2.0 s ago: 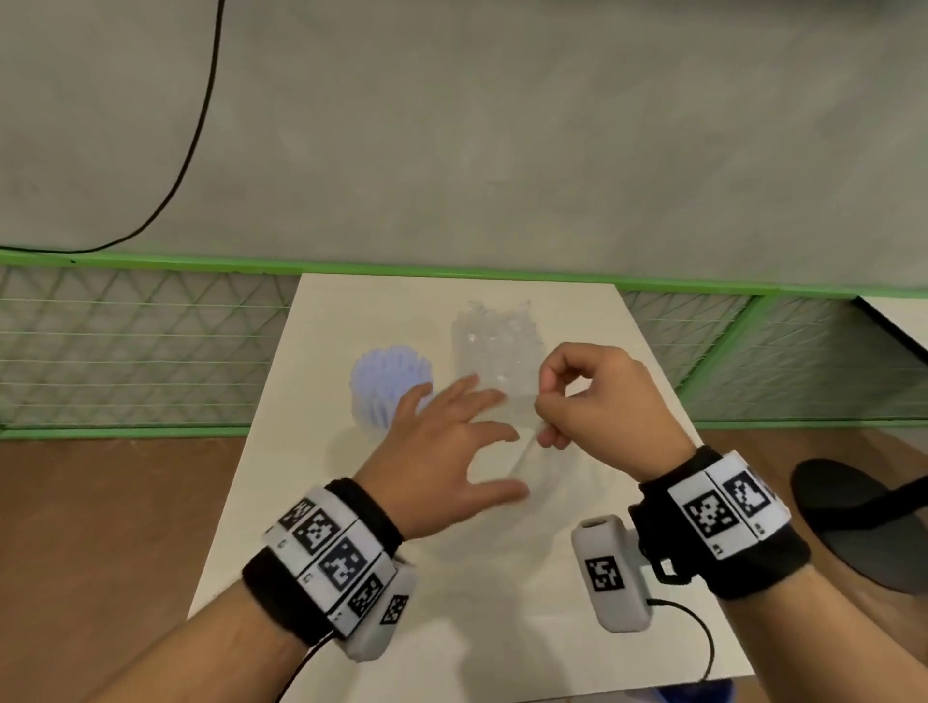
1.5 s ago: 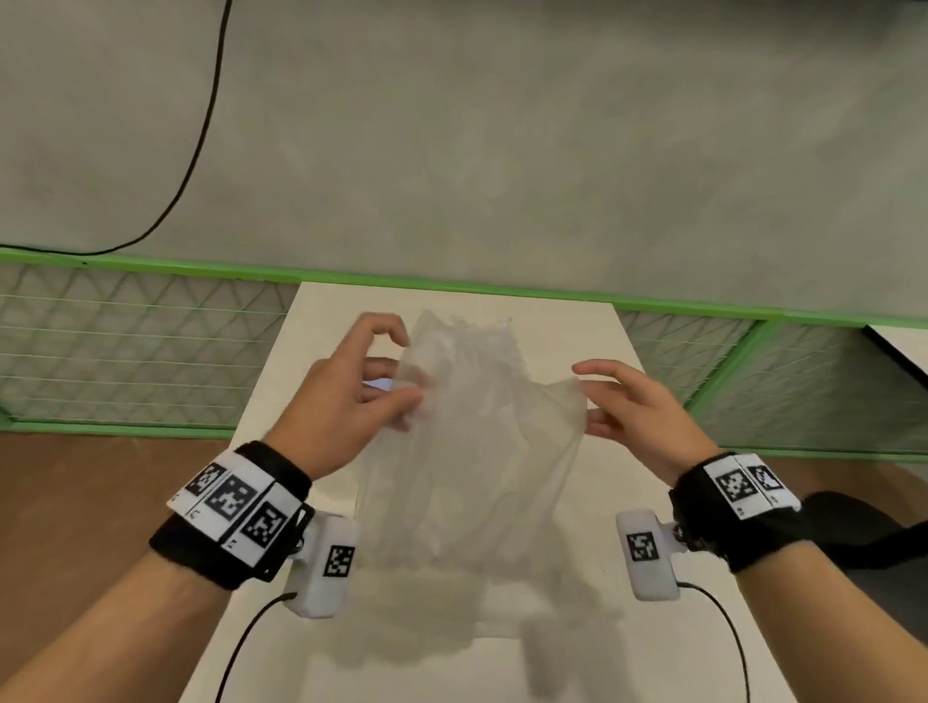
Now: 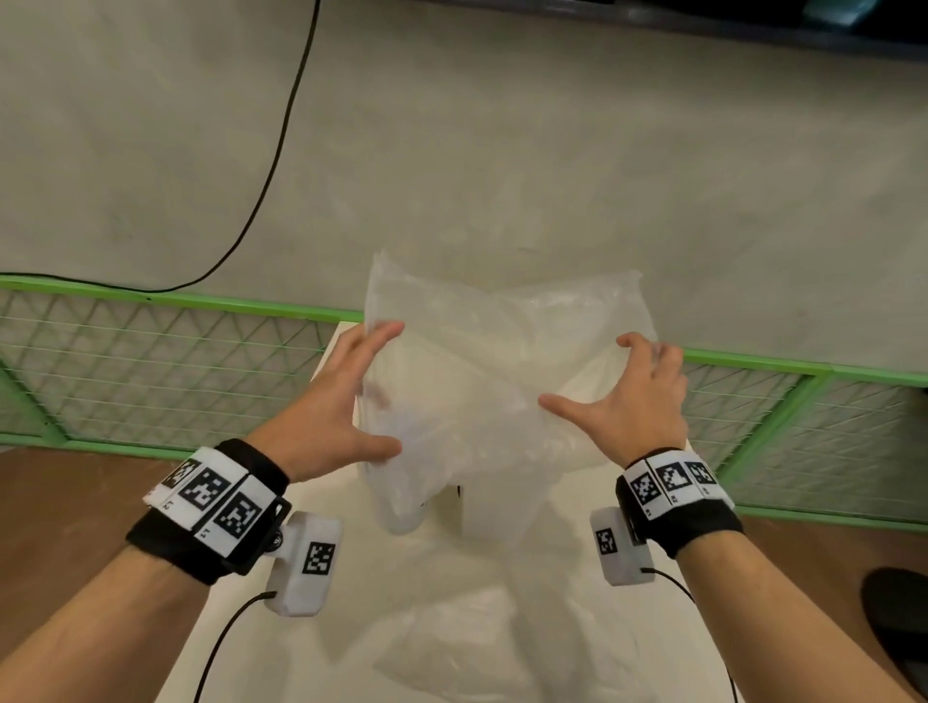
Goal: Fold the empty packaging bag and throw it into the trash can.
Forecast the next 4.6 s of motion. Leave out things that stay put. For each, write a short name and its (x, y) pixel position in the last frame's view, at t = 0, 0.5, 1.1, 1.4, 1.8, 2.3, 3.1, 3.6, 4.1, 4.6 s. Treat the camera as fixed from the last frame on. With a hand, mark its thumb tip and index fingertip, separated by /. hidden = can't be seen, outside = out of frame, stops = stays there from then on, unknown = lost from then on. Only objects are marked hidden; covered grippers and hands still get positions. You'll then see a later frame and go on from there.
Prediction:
smaller clear plastic bag: (500, 377) (493, 391) (486, 427) (476, 435) (487, 425) (509, 439) (510, 441) (489, 362) (488, 480) (476, 484)
left hand: (403, 445)/(406, 320) (441, 459)/(427, 310) (463, 450)/(458, 344) (430, 451)/(441, 339) (433, 434)/(398, 336) (418, 426)/(440, 384) (457, 497)/(457, 387) (466, 444)/(401, 361) (419, 454)/(440, 428) (453, 493)/(449, 454)
right hand: (540, 399)/(615, 343) (550, 399)/(590, 325) (566, 343)/(566, 275) (576, 313)/(571, 321) (536, 408)/(516, 384) (585, 435)/(556, 404) (568, 452)/(568, 335) (524, 396)/(493, 382) (520, 455)/(498, 438) (543, 456)/(506, 398)

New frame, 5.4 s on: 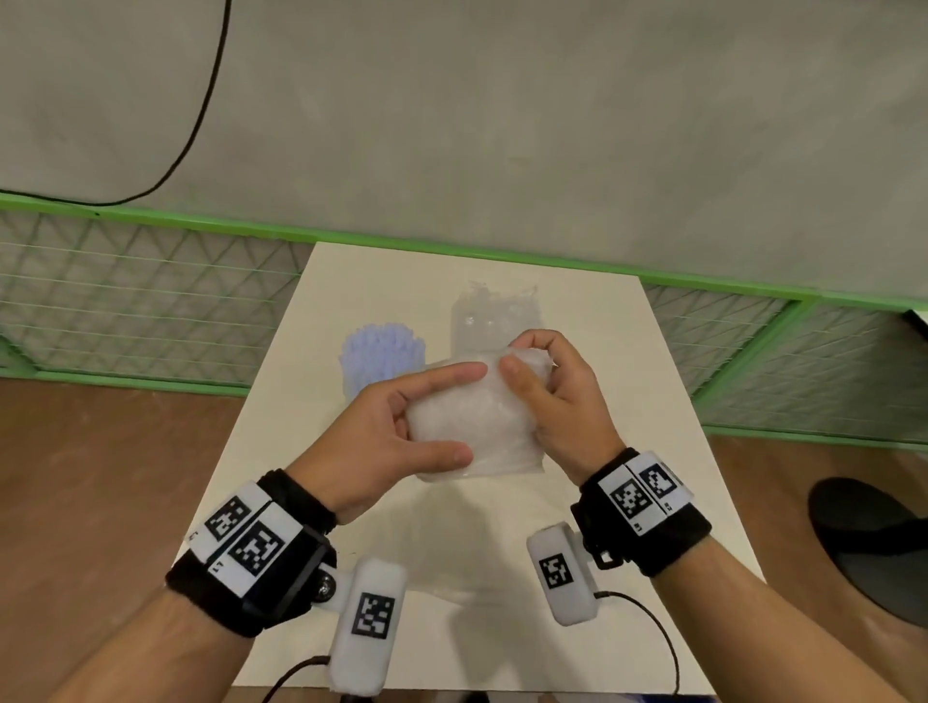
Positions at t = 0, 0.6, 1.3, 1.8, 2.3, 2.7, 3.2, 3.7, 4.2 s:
smaller clear plastic bag: (481, 416) (354, 494) hidden hidden hidden hidden hidden hidden hidden
larger clear plastic bag: (471, 548) (481, 528) (509, 449) (514, 431) (515, 437) (529, 409) (531, 379) (524, 367) (512, 342)
left hand: (470, 457)/(482, 372) (344, 525)/(362, 464) (429, 499)/(440, 465) (444, 434)/(458, 395) (405, 400)/(423, 407) (418, 401)/(462, 398) (455, 391)/(486, 382) (474, 408)/(484, 361) (507, 419)/(492, 346)
right hand: (506, 358)/(510, 354) (499, 590)/(497, 569) (583, 459)/(579, 449) (605, 400)/(599, 396) (609, 393)/(616, 367) (637, 356)/(623, 344) (594, 417)/(610, 294) (548, 426)/(597, 283) (526, 416)/(585, 266)

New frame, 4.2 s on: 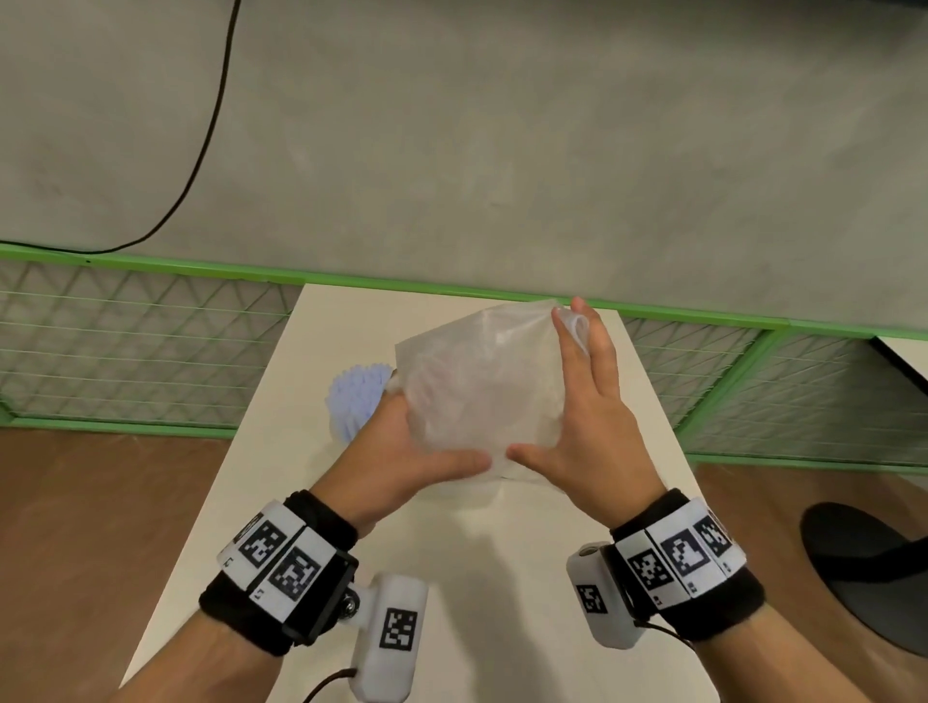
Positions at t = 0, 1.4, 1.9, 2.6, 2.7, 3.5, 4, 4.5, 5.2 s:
larger clear plastic bag: (486, 388) (489, 406) (476, 391) (487, 431) (488, 432) (481, 489) (471, 472) (470, 444) (495, 468)
left hand: (488, 459)/(472, 388) (457, 405)/(483, 355) (461, 391)/(482, 363) (467, 430)/(490, 418) (468, 432)/(492, 421) (433, 425)/(480, 430) (469, 485)/(477, 443) (499, 432)/(497, 412) (499, 450)/(494, 428)
right hand: (507, 455)/(556, 311) (545, 438)/(499, 359) (475, 418)/(511, 337) (502, 404)/(500, 368) (501, 409)/(501, 348) (477, 461)/(440, 444) (535, 465)/(473, 414) (479, 400)/(493, 398) (476, 375)/(498, 376)

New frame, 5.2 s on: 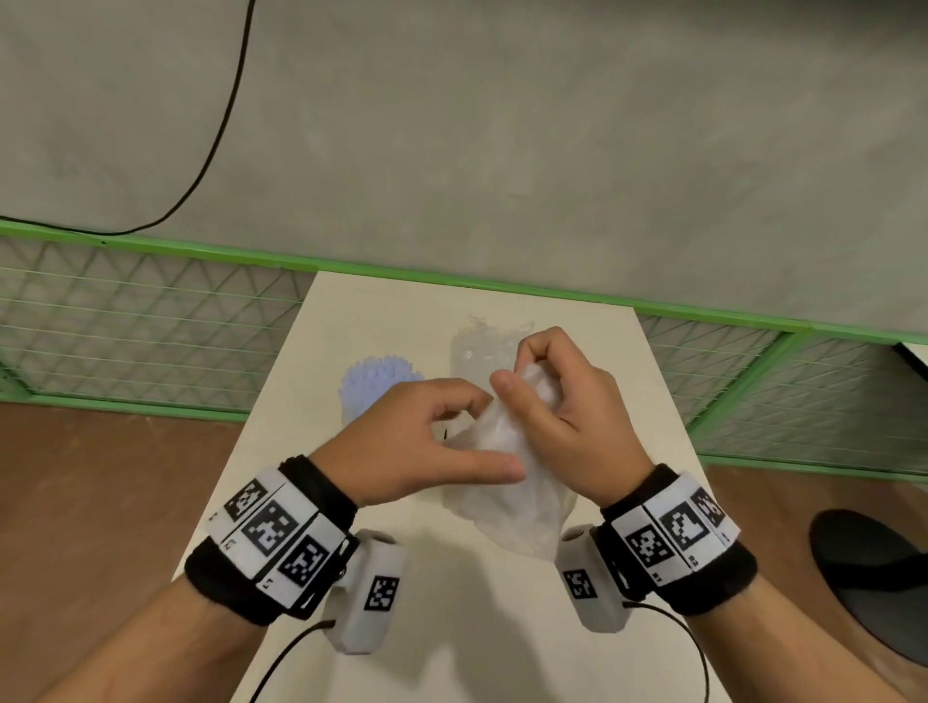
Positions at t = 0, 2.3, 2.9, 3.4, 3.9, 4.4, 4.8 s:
larger clear plastic bag: (515, 471) hidden (699, 691) (699, 691) hidden hidden hidden
cup of blue straws: (377, 388) (377, 388) (377, 388) (377, 388) (377, 388) (384, 412) (426, 410)
clear container of wrapped straws: (487, 358) (487, 358) (487, 358) (487, 358) (487, 358) (519, 376) (561, 374)

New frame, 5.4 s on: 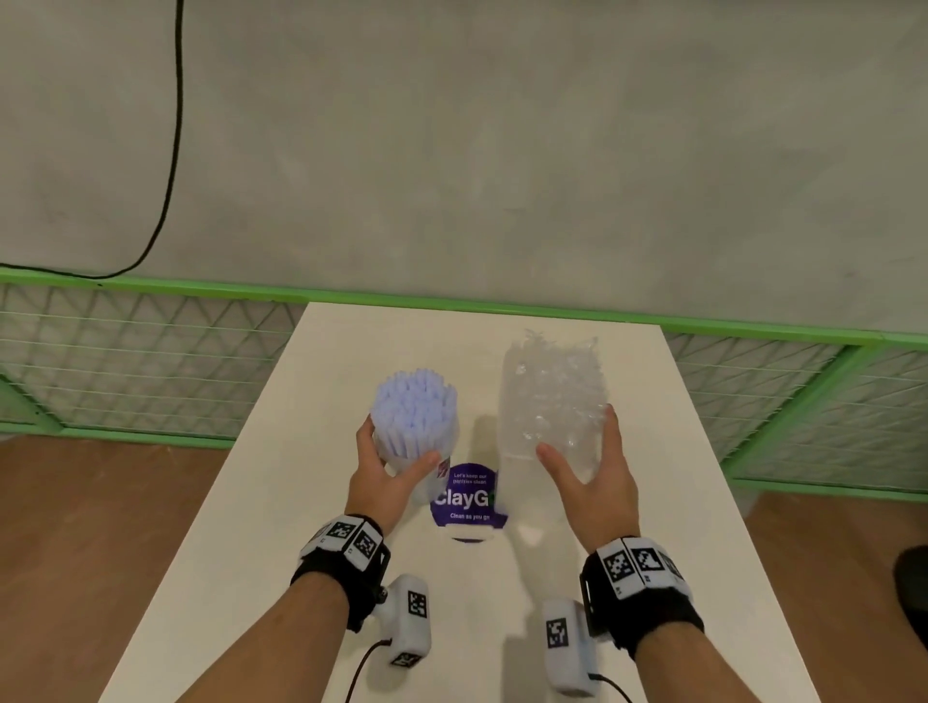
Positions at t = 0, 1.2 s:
cup of blue straws: (415, 429) (438, 290)
clear container of wrapped straws: (551, 423) (514, 289)
left hand: (436, 456)/(382, 413) (451, 292)/(414, 270)
right hand: (542, 447)/(605, 404) (506, 275)/(550, 255)

